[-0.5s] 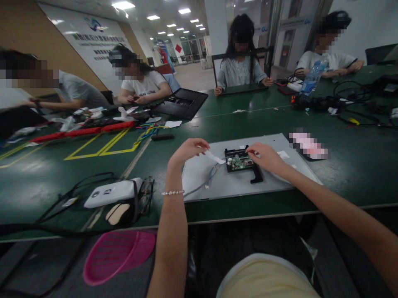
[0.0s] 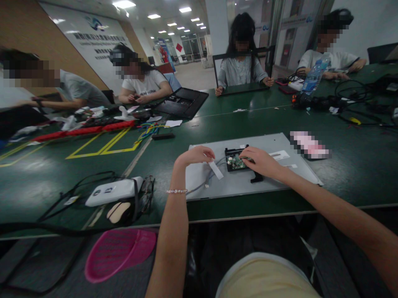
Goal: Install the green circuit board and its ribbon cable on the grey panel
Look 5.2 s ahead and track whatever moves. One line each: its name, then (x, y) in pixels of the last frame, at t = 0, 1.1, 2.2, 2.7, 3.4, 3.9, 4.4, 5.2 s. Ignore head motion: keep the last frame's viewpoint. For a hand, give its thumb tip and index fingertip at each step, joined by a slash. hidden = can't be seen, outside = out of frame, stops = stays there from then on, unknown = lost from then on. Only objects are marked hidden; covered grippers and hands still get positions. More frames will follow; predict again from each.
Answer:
long white flat strip: (216, 170) (217, 173) (217, 173) (217, 173) (217, 173) (217, 173) (213, 169) (205, 164)
left hand: (210, 161)/(214, 160) (220, 172)/(220, 168) (219, 171)/(215, 166) (219, 172)/(215, 166) (219, 172)/(215, 166) (219, 171)/(215, 166) (213, 166)/(213, 162) (203, 157)/(205, 157)
right hand: (245, 161)/(239, 160) (231, 193)/(221, 186) (231, 192)/(221, 187) (234, 183)/(224, 181) (257, 157)/(254, 152) (257, 161)/(252, 156) stops

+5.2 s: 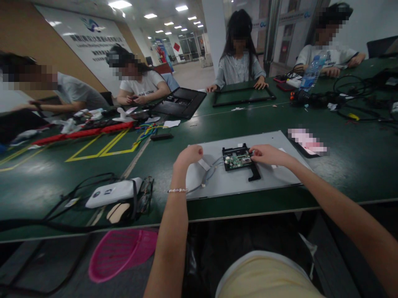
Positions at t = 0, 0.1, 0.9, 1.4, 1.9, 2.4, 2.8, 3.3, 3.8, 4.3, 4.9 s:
left hand: (201, 157)/(202, 157) (203, 154)/(204, 155) (232, 159)/(236, 151) stops
right hand: (252, 158)/(248, 154) (252, 158)/(249, 154) (253, 158)/(249, 155) (250, 154)/(248, 150) (243, 157)/(237, 151) (243, 156)/(236, 153) (243, 157)/(237, 153) (248, 149)/(243, 147) (249, 149)/(244, 146) (243, 152)/(240, 152) (233, 144)/(232, 145)

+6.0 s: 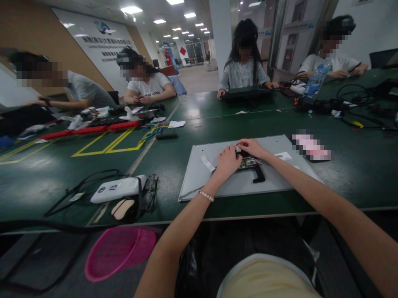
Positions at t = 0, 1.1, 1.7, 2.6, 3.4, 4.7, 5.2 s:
right hand: (239, 146)/(236, 146) (239, 147)/(235, 145) (238, 149)/(237, 150) (240, 149)/(235, 150) (240, 149)/(235, 150) (261, 164)/(257, 160) (264, 155)/(263, 156)

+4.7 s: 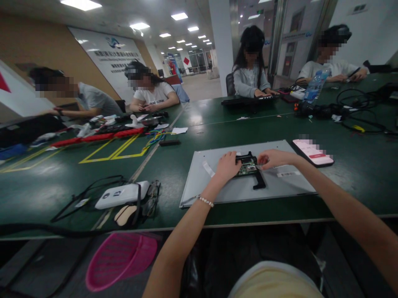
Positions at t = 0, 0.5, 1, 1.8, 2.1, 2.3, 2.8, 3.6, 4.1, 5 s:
long white flat strip: (208, 168) (208, 168) (208, 168) (208, 168) (208, 168) (210, 171) (202, 165) stops
short white flat strip: (259, 163) (262, 163) (277, 166) stops
short white flat strip: hidden hidden hidden hidden hidden (246, 147) (258, 145) hidden hidden hidden
left hand: (239, 161)/(237, 156) (239, 161)/(237, 156) (239, 161)/(238, 155) (220, 152)/(216, 148) (212, 157)/(207, 159) (212, 161)/(210, 159) (202, 160)/(205, 160) (235, 156)/(233, 149) (234, 165)/(234, 154) (234, 164)/(234, 153)
right hand: (262, 170)/(258, 166) (265, 161)/(263, 162) (261, 149)/(257, 144) (239, 155)/(236, 157) (240, 154)/(238, 155) (246, 147)/(244, 148) (258, 146)/(256, 146) stops

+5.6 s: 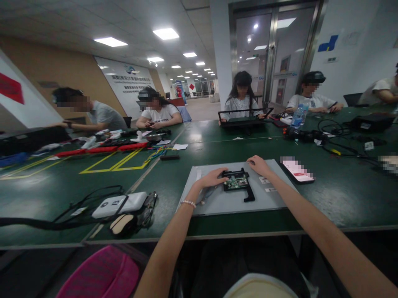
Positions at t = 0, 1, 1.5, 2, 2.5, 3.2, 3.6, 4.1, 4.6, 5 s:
short white flat strip: (262, 180) (262, 180) (262, 180) (262, 180) (262, 180) (262, 180) (262, 180) (262, 180) (262, 180) (253, 175)
left hand: (228, 179)/(229, 169) (228, 180)/(228, 170) (229, 180)/(228, 169) (229, 180)/(228, 166) (229, 180)/(229, 168) (229, 180)/(231, 169) (229, 180)/(231, 168) (240, 184)/(244, 172) (243, 191)/(247, 179) (243, 192)/(248, 178)
right hand: (250, 163)/(247, 162) (251, 163)/(248, 163) (248, 160)/(244, 160) (232, 167)/(230, 167) (232, 172)/(228, 173) (233, 172)/(228, 171) (256, 167)/(253, 166) (264, 171)/(262, 167) (265, 173)/(262, 172) (256, 175)/(255, 175)

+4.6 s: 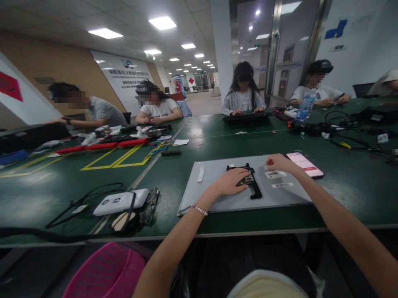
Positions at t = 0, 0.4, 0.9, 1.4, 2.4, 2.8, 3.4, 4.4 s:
long white flat strip: (201, 174) (201, 174) (201, 174) (201, 174) (201, 174) (201, 174) (201, 179) (215, 188)
short white flat strip: (269, 174) (260, 171) (256, 176) (256, 177) (254, 177) hidden hidden hidden
left hand: (248, 187)/(252, 175) (248, 188)/(253, 174) (252, 189)/(258, 180) (252, 188)/(258, 181) (250, 187)/(256, 183) (235, 171)/(239, 162) (207, 172)/(206, 172) (214, 181)/(212, 180)
right hand: (270, 168)/(267, 167) (261, 170)/(260, 170) (256, 177)/(254, 177) (257, 179)/(254, 178) (258, 180)/(254, 177) (253, 168)/(251, 168) (244, 177)/(239, 177) (232, 189)/(225, 180)

